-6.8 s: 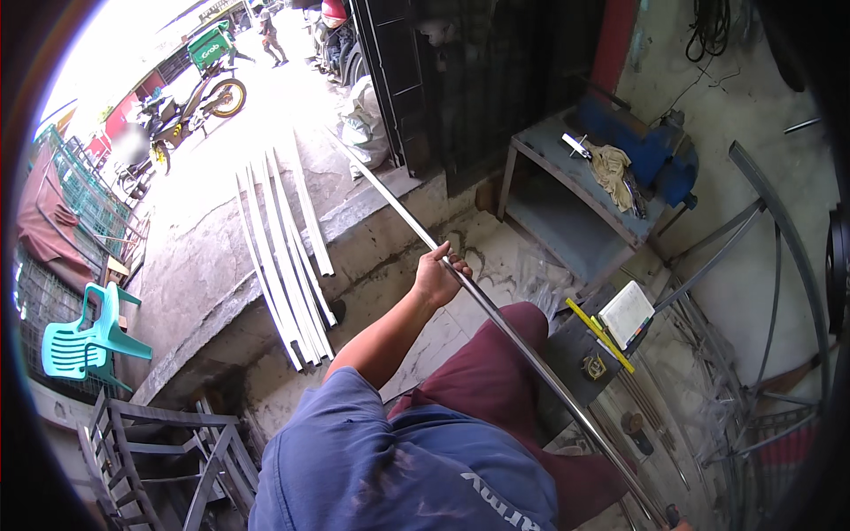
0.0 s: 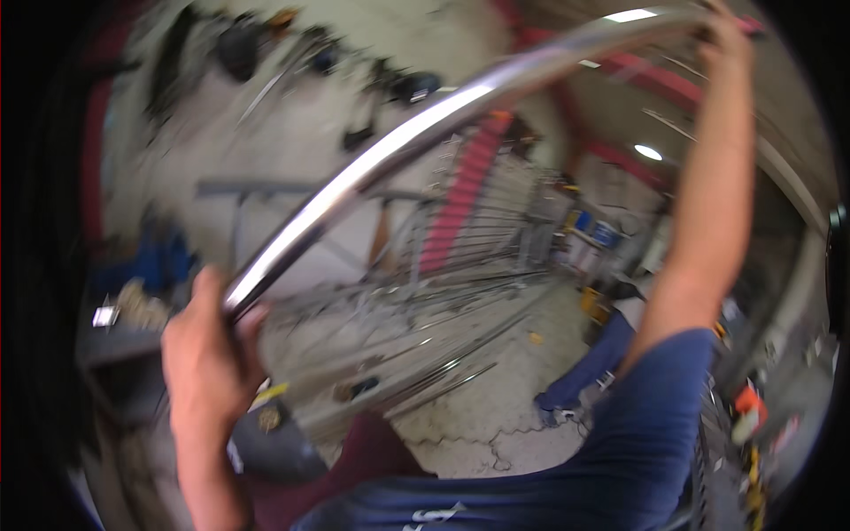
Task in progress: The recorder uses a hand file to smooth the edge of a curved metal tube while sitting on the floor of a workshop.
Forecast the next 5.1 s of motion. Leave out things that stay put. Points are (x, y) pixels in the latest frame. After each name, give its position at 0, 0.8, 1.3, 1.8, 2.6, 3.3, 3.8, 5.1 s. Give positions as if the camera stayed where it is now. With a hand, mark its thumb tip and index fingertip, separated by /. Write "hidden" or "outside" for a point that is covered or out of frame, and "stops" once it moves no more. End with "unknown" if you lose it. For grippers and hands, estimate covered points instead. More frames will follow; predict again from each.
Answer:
shiny steel tube: (332, 199) (298, 265) (116, 433) (155, 413) (165, 520) (185, 517) (193, 503) (221, 456)
hand file with red and black handle: (744, 27) hidden hidden hidden (430, 390) (440, 385) (434, 407) (359, 415)
left hand: (249, 309)/(227, 288) (299, 287)/(261, 267) (189, 361)/(165, 354) (101, 467)/(95, 465) unknown
right hand: outside (449, 51)/(454, 46) unknown

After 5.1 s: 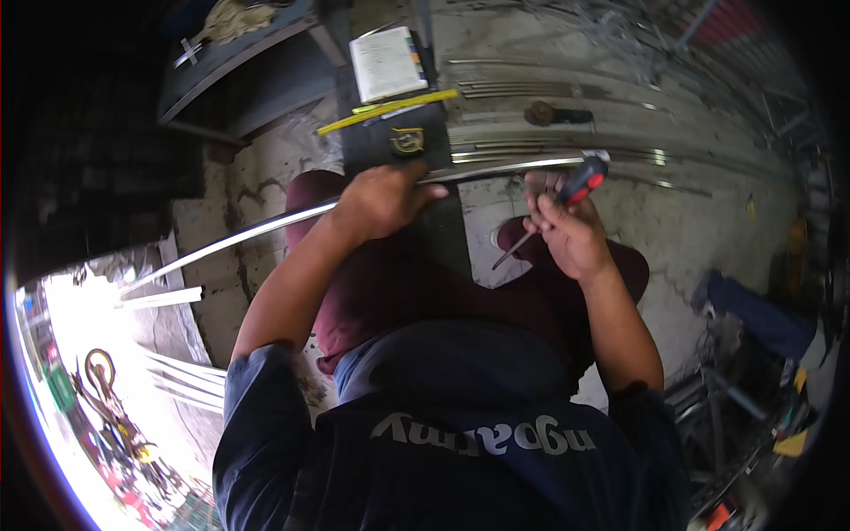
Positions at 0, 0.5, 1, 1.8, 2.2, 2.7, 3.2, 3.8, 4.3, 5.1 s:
shiny steel tube: (305, 214) (370, 185) (365, 182) (362, 177) (367, 177) (342, 188) (326, 193) (330, 185) (321, 183) (338, 186)
hand file with red and black handle: (551, 212) (673, 197) (641, 173) (609, 146) (565, 152) (580, 156) (580, 154) (560, 159) (576, 157) (582, 156)
left hand: (443, 195)/(423, 179) (385, 191)/(380, 168) (490, 159)/(475, 149) (483, 163)/(465, 146) (487, 153)/(470, 154) (480, 149)/(454, 183) (485, 172)/(463, 167) (506, 172)/(486, 145) (505, 165)/(483, 148) (495, 171)/(482, 150)
right hand: (551, 196)/(537, 185) (700, 196)/(683, 186) (679, 172)/(658, 171) (618, 135)/(599, 135) (584, 140)/(570, 139) (600, 142)/(582, 147) (597, 146)/(580, 148) (592, 152)/(579, 153) (610, 148)/(594, 144) (605, 150)/(591, 145)

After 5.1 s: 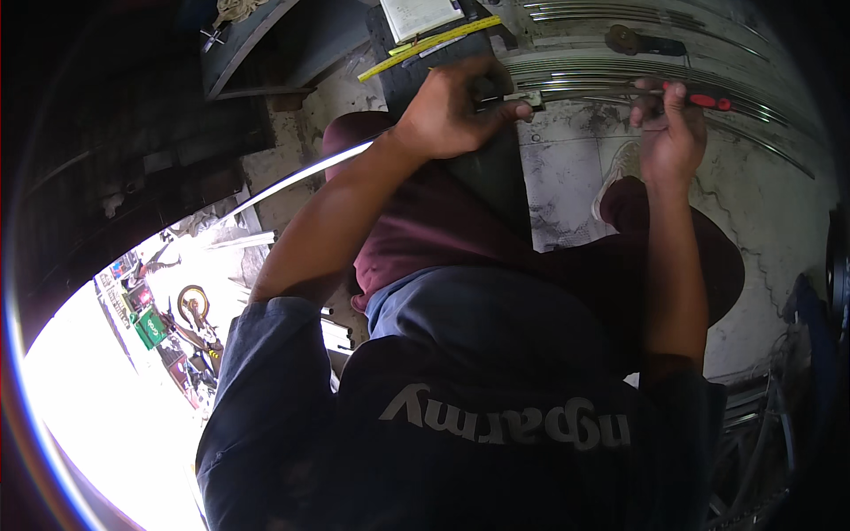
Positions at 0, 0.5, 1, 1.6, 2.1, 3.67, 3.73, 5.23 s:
shiny steel tube: (339, 158) (345, 159) (342, 153) (337, 163) (330, 166) (312, 168) (303, 174) (281, 227)
hand file with red and black handle: (637, 93) (639, 88) (612, 88) (628, 88) (604, 94) (586, 93) (569, 93) (522, 200)
left hand: (520, 115)/(504, 91) (511, 117)/(496, 97) (495, 89)/(478, 105) (506, 116)/(492, 114) (512, 123)/(491, 105) (375, 158)/(372, 131) (367, 164)/(362, 138) (292, 202)/(310, 214)
right hand: (667, 87)/(650, 78) (648, 81)/(629, 86) (636, 75)/(620, 83) (635, 80)/(617, 89) (631, 82)/(613, 91) (561, 91)/(576, 89) (547, 101)/(557, 86) (530, 208)/(518, 193)

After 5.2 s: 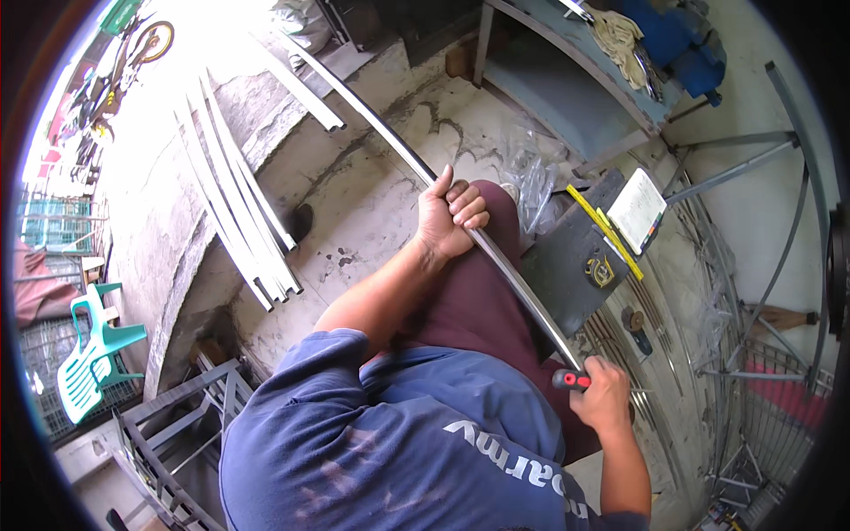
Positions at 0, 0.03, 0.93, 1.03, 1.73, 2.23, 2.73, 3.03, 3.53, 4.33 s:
shiny steel tube: (412, 162) (410, 164) (358, 159) (354, 162) (327, 176) (302, 175) (273, 189) (285, 176) (264, 163) (239, 150)
hand file with red and black handle: (584, 381) (581, 384) (548, 363) (545, 360) (523, 350) (513, 336) (414, 281) (548, 294) (616, 337) (645, 392)
left hand: (446, 164)/(447, 197) (446, 167)/(445, 200) (407, 172)/(404, 203) (402, 174)/(399, 203) (375, 179)/(374, 205) (362, 161)/(360, 180) (356, 223)/(362, 237) (339, 210)/(345, 222) (351, 236)/(345, 224) (328, 163)/(324, 146)
right hand: (581, 386)/(590, 378) (577, 386)/(585, 378) (537, 360)/(543, 353) (534, 358)/(540, 350) (515, 354)/(520, 343) (500, 342)/(508, 334) (378, 284)/(392, 266) (529, 297)/(543, 290) (606, 342)/(616, 346) (635, 394)/(647, 396)

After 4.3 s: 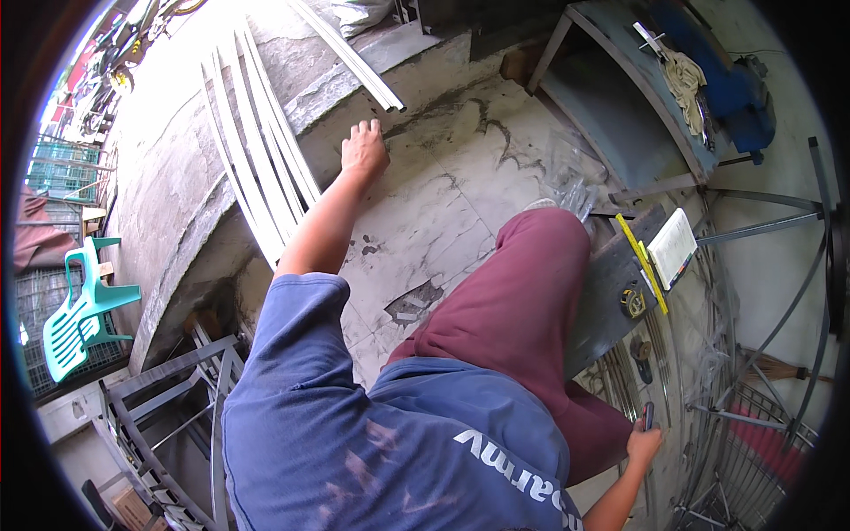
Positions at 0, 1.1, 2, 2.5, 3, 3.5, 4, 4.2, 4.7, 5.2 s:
hand file with red and black handle: (648, 422) (653, 407) (655, 418) (644, 385) (643, 386) (644, 384) (643, 387) (647, 394) (652, 395) (647, 387)
shiny steel tube: (356, 57) (439, 78) (615, 274) (619, 288) (615, 287) (618, 288) (616, 293) (617, 288) stops
left hand: (376, 145)/(374, 125) (514, 207)/(512, 191) (608, 324)/(624, 302) (608, 326)/(630, 311) (607, 322)/(628, 309) (611, 322)/(628, 311) (602, 323)/(634, 316) (606, 318)/(629, 313) stops
right hand: (639, 423)/(649, 426) (648, 417)/(655, 410) (668, 435)/(661, 421) (652, 386)/(650, 379) (652, 390)/(649, 382) (645, 388)/(649, 380) (653, 388)/(648, 383) (657, 398)/(655, 393) (663, 405)/(661, 399) (657, 394)/(653, 390)

